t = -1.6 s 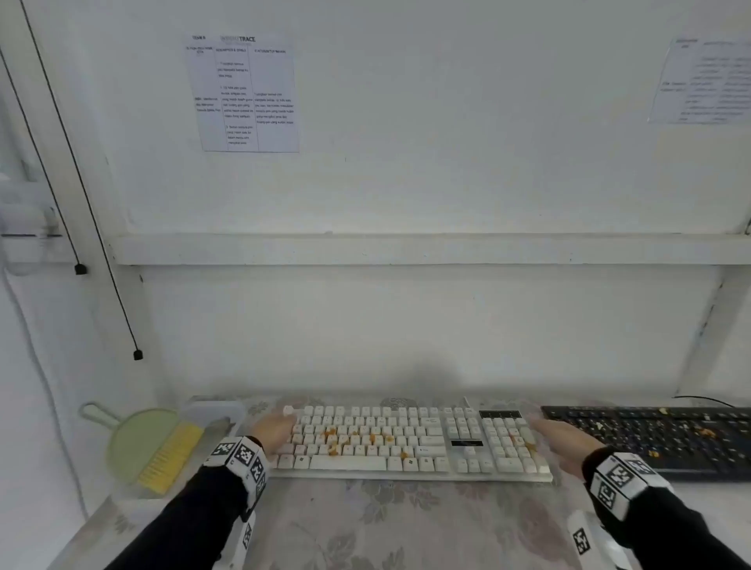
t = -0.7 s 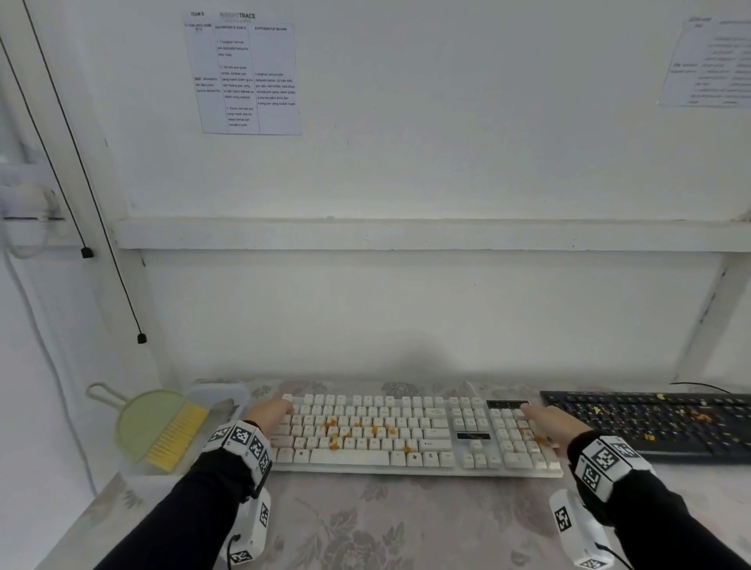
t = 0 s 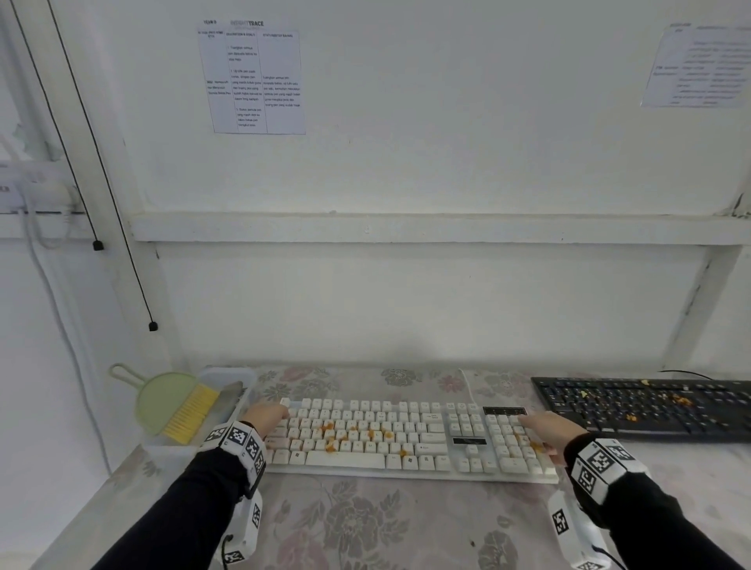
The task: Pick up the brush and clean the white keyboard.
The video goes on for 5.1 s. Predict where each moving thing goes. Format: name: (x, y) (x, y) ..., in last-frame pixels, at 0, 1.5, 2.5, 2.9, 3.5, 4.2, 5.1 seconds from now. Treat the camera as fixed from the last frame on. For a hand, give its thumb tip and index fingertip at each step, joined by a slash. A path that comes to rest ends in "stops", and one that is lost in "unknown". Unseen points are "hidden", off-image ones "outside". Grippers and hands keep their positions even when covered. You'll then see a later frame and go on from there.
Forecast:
green brush with yellow bristles: (173, 403) (161, 403) (172, 382) (213, 366) (365, 332) (415, 379) (386, 369)
left hand: (285, 419)/(275, 420) (146, 432)/(155, 423) (165, 418)/(172, 417) (163, 419)/(180, 411) (265, 371)/(263, 351) (278, 474)/(309, 380) (279, 473)/(299, 391)
right hand: (516, 419)/(525, 425) (143, 406)/(171, 384) (163, 389)/(180, 379) (213, 363)/(221, 357) (380, 321)/(384, 322) (428, 368)/(433, 367) (403, 365)/(408, 350)

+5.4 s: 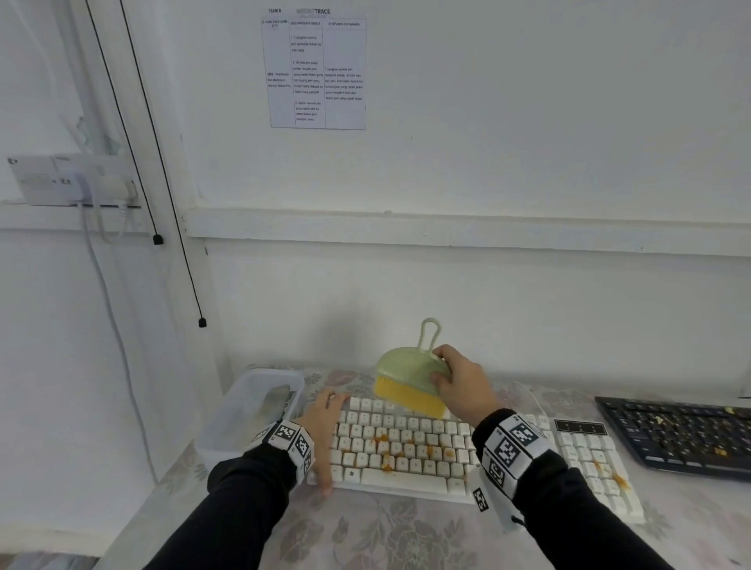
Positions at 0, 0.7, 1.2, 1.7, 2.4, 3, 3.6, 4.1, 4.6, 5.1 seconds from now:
green brush with yellow bristles: (412, 374) (428, 386) (443, 368) (424, 371) (367, 366) (382, 370) (473, 386) (452, 383) (575, 377) (632, 406)
left hand: (334, 487)/(346, 389) (337, 488)/(345, 386) (333, 490)/(348, 382) (336, 491)/(333, 375) (340, 487)/(325, 370) (340, 484)/(320, 373) (339, 492)/(337, 375) (336, 495)/(350, 374) (342, 486)/(338, 372) (343, 488)/(335, 374)
right hand: (436, 373)/(428, 364) (459, 379)/(442, 368) (478, 365)/(460, 352) (456, 358)/(436, 349) (398, 356)/(382, 346) (408, 357)/(392, 348) (504, 375)/(489, 363) (465, 381)/(467, 376) (600, 376)/(590, 360) (659, 402)/(649, 386)

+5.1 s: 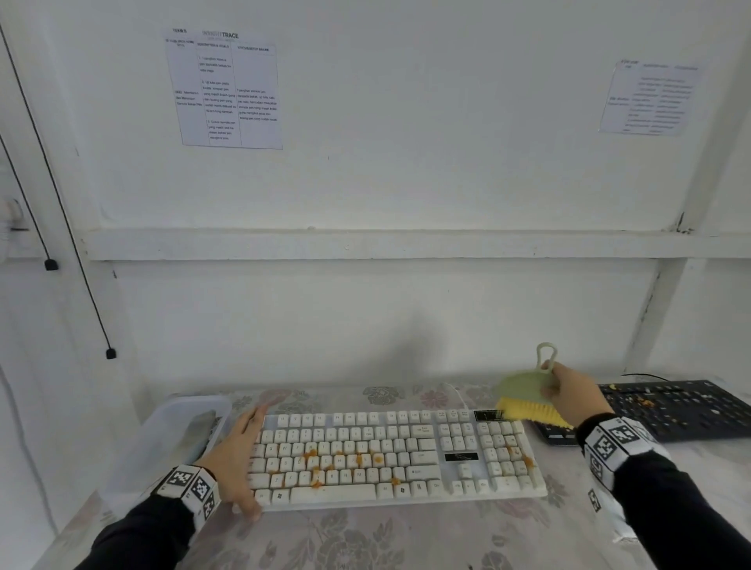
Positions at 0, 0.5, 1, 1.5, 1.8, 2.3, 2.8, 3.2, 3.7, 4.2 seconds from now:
green brush with yellow bristles: (530, 393) (520, 395) (535, 432) (529, 421) (550, 468) (543, 465) (521, 433) (538, 432) (539, 465) (520, 469)
right hand: (549, 386)/(543, 373) (539, 390)/(539, 378) (544, 439)/(551, 431) (538, 426)/(544, 413) (548, 465)/(556, 450) (546, 469)/(553, 464) (523, 437)/(530, 436) (539, 433)/(548, 435) (535, 457)/(546, 452) (518, 470)/(527, 463)

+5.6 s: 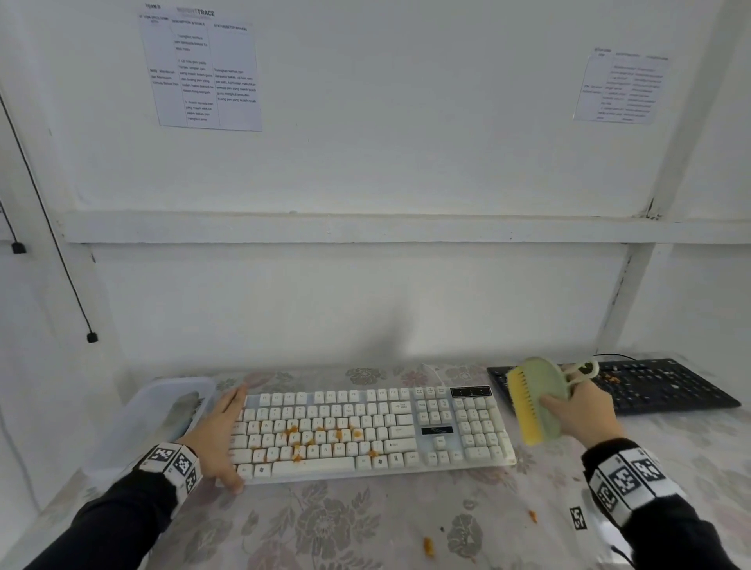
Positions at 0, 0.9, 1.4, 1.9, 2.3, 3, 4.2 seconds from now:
green brush with yellow bristles: (541, 395) (527, 445) (519, 443) (494, 431) (439, 391) (464, 418) (382, 421)
right hand: (543, 399)/(555, 397) (524, 438)/(535, 432) (518, 441)/(527, 437) (496, 432)/(502, 423) (444, 395)/(447, 395) (466, 420)/(472, 423) (386, 419)/(390, 430)

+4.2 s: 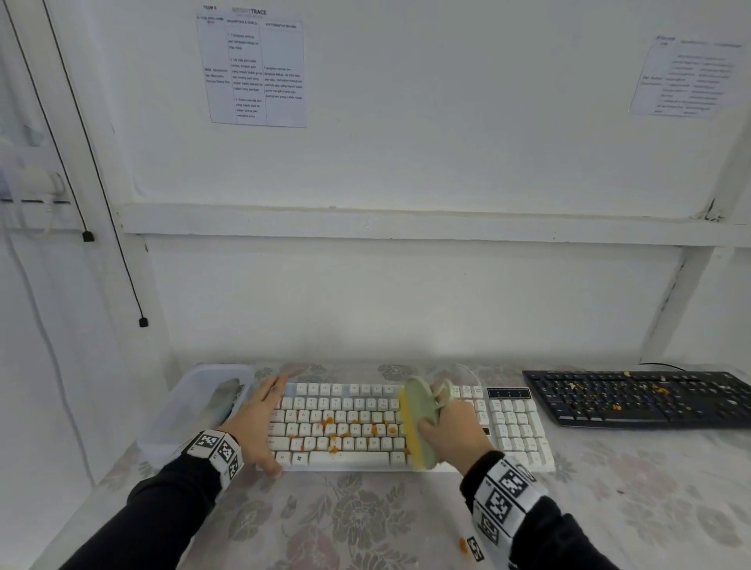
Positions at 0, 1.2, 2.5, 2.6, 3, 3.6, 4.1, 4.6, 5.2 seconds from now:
green brush with yellow bristles: (419, 418) (395, 416) (372, 409) (372, 431) (374, 405) (381, 397) (378, 397) (391, 416) (408, 426)
right hand: (423, 416)/(428, 427) (399, 418)/(404, 430) (377, 407)/(379, 415) (376, 426)/(379, 434) (378, 405)/(384, 397) (385, 401)/(386, 408) (381, 399)/(385, 404) (396, 416)/(402, 427) (411, 417)/(420, 433)

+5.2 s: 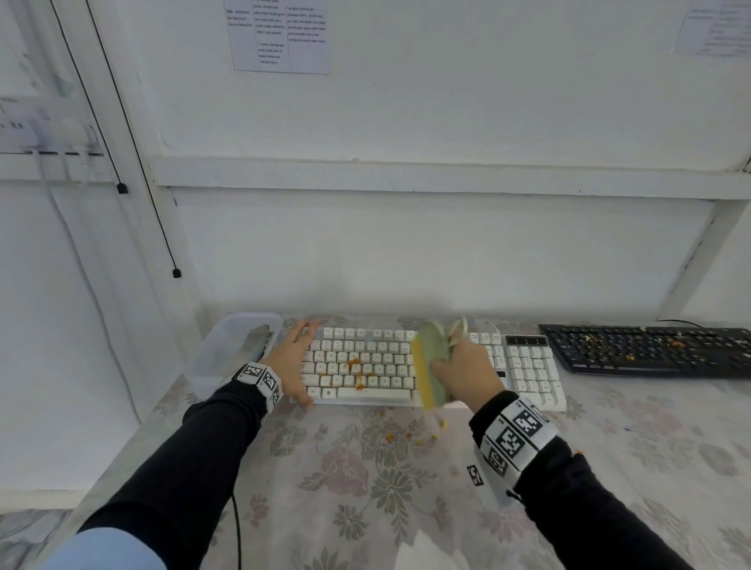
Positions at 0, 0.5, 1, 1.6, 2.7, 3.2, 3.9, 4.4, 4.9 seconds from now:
green brush with yellow bristles: (431, 362) (447, 379) (441, 396) (470, 386) (500, 390) (375, 359) (361, 381) (361, 362) (369, 339)
right hand: (434, 355)/(443, 368) (451, 373)/(457, 382) (447, 389)/(453, 397) (475, 381)/(479, 383) (504, 384)/(509, 386) (381, 356)/(388, 371) (366, 378)/(372, 387) (367, 358)/(371, 368) (377, 339)/(382, 356)

